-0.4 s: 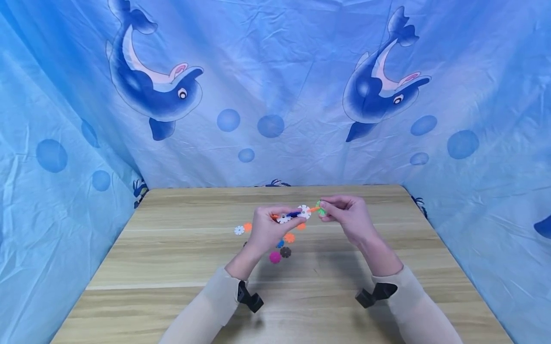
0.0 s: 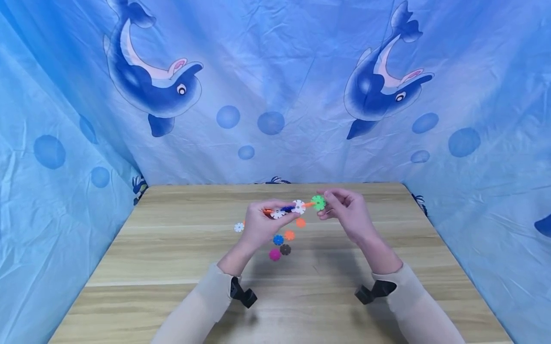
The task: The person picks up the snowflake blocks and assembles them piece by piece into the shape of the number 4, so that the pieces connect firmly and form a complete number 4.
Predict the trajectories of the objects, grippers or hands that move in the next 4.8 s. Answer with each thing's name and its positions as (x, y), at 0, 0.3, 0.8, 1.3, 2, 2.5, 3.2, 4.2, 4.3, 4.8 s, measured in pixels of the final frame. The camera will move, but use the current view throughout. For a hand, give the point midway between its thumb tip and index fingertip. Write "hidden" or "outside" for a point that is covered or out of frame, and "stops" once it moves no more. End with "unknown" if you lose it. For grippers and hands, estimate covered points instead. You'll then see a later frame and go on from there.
multicolored snowflake block assembly: (288, 208) (275, 204) (274, 204) (276, 206) (275, 205) (276, 206) (276, 206) stops
green snowflake block: (319, 203) (305, 198) stops
brown snowflake block: (285, 249) (285, 249) (285, 249) (284, 251) (285, 250) (290, 250) (298, 246) (311, 231) (313, 229) (320, 217)
left hand: (292, 211) (278, 206) (275, 207) (277, 208) (277, 207) (276, 207) stops
right hand: (316, 195) (304, 213) (285, 239) (278, 253) (278, 256) (281, 258) (290, 249) (306, 232) (307, 230) (316, 215)

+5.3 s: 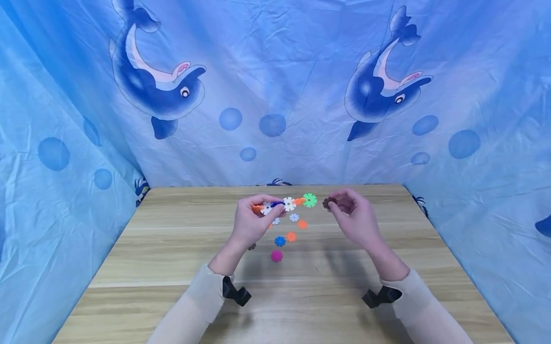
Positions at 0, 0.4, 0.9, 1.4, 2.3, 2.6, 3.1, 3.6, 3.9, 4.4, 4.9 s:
multicolored snowflake block assembly: (278, 204) (279, 205) (280, 205) (280, 205) (290, 204) (293, 200) (289, 194) (289, 188) (291, 189) (290, 190) (295, 192)
green snowflake block: (310, 200) (311, 200) (312, 201) (312, 203) (321, 193) (323, 187) (316, 173) (314, 166) (319, 168) stops
brown snowflake block: (329, 203) (330, 198) (325, 198) (323, 200) (331, 187) (332, 180) (324, 166) (322, 158) (327, 161) stops
right hand: (326, 202) (327, 197) (323, 198) (320, 201) (328, 188) (330, 180) (328, 180) (307, 210) (285, 248) (268, 269) (277, 268)

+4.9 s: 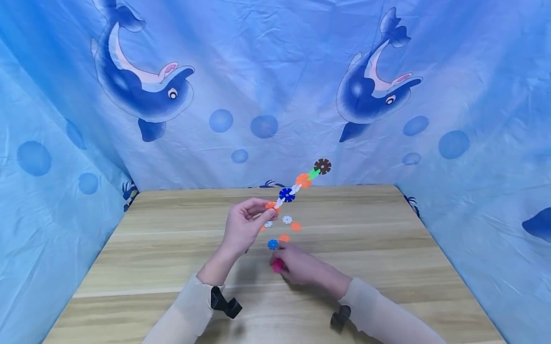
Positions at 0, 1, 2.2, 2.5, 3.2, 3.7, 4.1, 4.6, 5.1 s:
multicolored snowflake block assembly: (287, 195) (292, 193) (295, 197) (297, 198) (286, 191) (285, 190) (289, 194) stops
green snowflake block: (313, 174) (320, 173) (325, 176) (327, 179) (317, 171) (316, 169) (321, 174) stops
brown snowflake block: (322, 166) (330, 165) (334, 169) (337, 172) (327, 163) (326, 161) (331, 167) stops
magenta snowflake block: (278, 265) (298, 208) (288, 211) (289, 213) (284, 206) (282, 204) (286, 209) stops
orange snowflake block: (284, 238) (284, 238) (284, 238) (284, 238) (284, 238) (284, 238) (285, 241) (291, 242) (294, 243)
right hand: (271, 272) (293, 212) (289, 216) (289, 217) (288, 216) (279, 236) (277, 245) (282, 247) (284, 247)

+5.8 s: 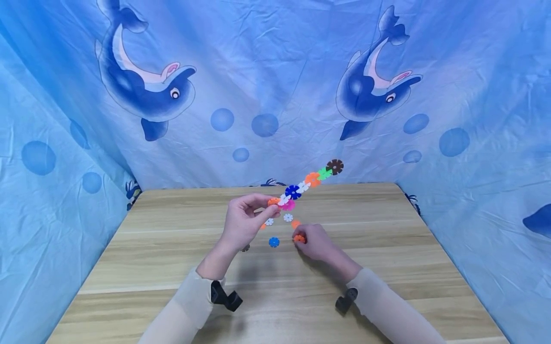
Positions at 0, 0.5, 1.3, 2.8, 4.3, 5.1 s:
green snowflake block: (325, 173) (325, 174) (326, 174) (330, 169) (332, 180) (315, 165)
brown snowflake block: (335, 166) (335, 167) (335, 168) (340, 161) (342, 173) (326, 157)
orange snowflake block: (299, 238) (301, 235) (305, 226) (303, 199) (302, 209) (288, 199)
right hand: (289, 243) (291, 240) (295, 230) (303, 199) (302, 216) (296, 206)

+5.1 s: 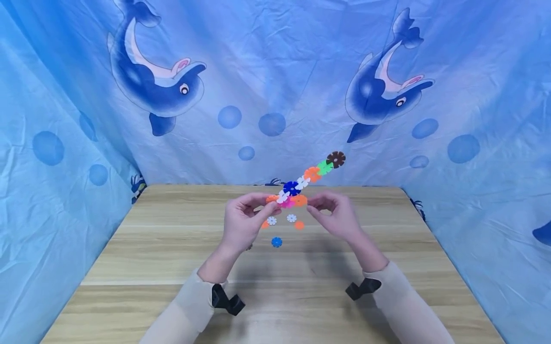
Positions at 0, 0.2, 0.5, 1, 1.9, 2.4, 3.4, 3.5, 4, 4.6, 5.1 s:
multicolored snowflake block assembly: (292, 188) (290, 188) (289, 189) (292, 190) (293, 191) (291, 190) (294, 197) (294, 198) (298, 202) (300, 202) (293, 197)
green snowflake block: (325, 167) (324, 167) (323, 168) (325, 169) (327, 171) (324, 170) (329, 180) (329, 181) (334, 186) (336, 187) (331, 179)
brown snowflake block: (336, 160) (335, 159) (334, 160) (336, 162) (337, 163) (335, 162) (341, 173) (341, 174) (346, 181) (348, 182) (343, 174)
magenta snowflake block: (288, 204) (286, 203) (286, 205) (287, 205) (289, 206) (286, 205) (290, 212) (290, 213) (291, 217) (294, 216) (289, 210)
orange snowflake block: (299, 201) (298, 200) (298, 202) (299, 202) (300, 204) (297, 202) (302, 208) (302, 209) (303, 213) (305, 211) (301, 206)
orange snowflake block: (300, 225) (300, 225) (300, 225) (301, 228) (306, 224) (309, 200) (313, 212) (313, 213) (314, 218) (316, 215) (313, 207)
left hand: (272, 203) (271, 203) (270, 203) (271, 204) (273, 206) (270, 204) (274, 209) (274, 210) (276, 212) (277, 213) (272, 208)
right hand: (303, 207) (300, 211) (294, 220) (290, 232) (296, 229) (305, 201) (306, 206) (306, 206) (308, 211) (310, 210) (308, 201)

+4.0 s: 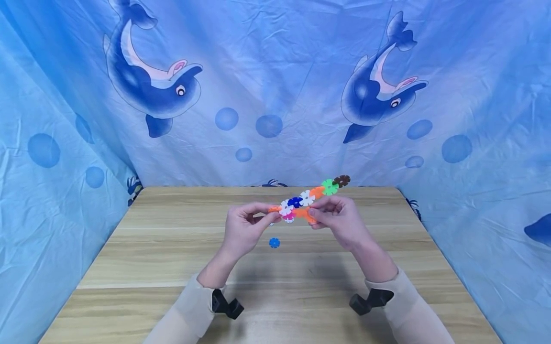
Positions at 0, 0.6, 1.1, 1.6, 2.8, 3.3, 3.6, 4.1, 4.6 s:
multicolored snowflake block assembly: (295, 203) (297, 203) (290, 197) (285, 195) (289, 196) (288, 196) (285, 193) stops
green snowflake block: (331, 186) (332, 188) (327, 180) (324, 177) (326, 179) (325, 178) (321, 175) (318, 172) (316, 170)
brown snowflake block: (342, 182) (344, 182) (339, 174) (336, 171) (339, 173) (337, 171) (332, 168) (329, 165) (327, 164)
magenta snowflake block: (288, 217) (291, 216) (286, 211) (282, 209) (286, 210) (285, 209) (282, 207) stops
orange snowflake block: (300, 213) (302, 212) (299, 207) (295, 205) (298, 207) (297, 206) (294, 204) stops
orange snowflake block: (311, 218) (313, 215) (310, 207) (307, 206) (311, 207) (310, 206) (307, 205) stops
light blue snowflake block: (275, 243) (275, 243) (275, 243) (275, 243) (283, 245) (291, 236) (296, 224) (314, 202) (320, 199)
left hand: (274, 212) (275, 214) (270, 208) (265, 206) (269, 207) (268, 207) (266, 205) stops
right hand: (305, 211) (307, 210) (305, 201) (280, 231) (273, 250) (281, 241) (288, 227) (303, 204) (315, 197)

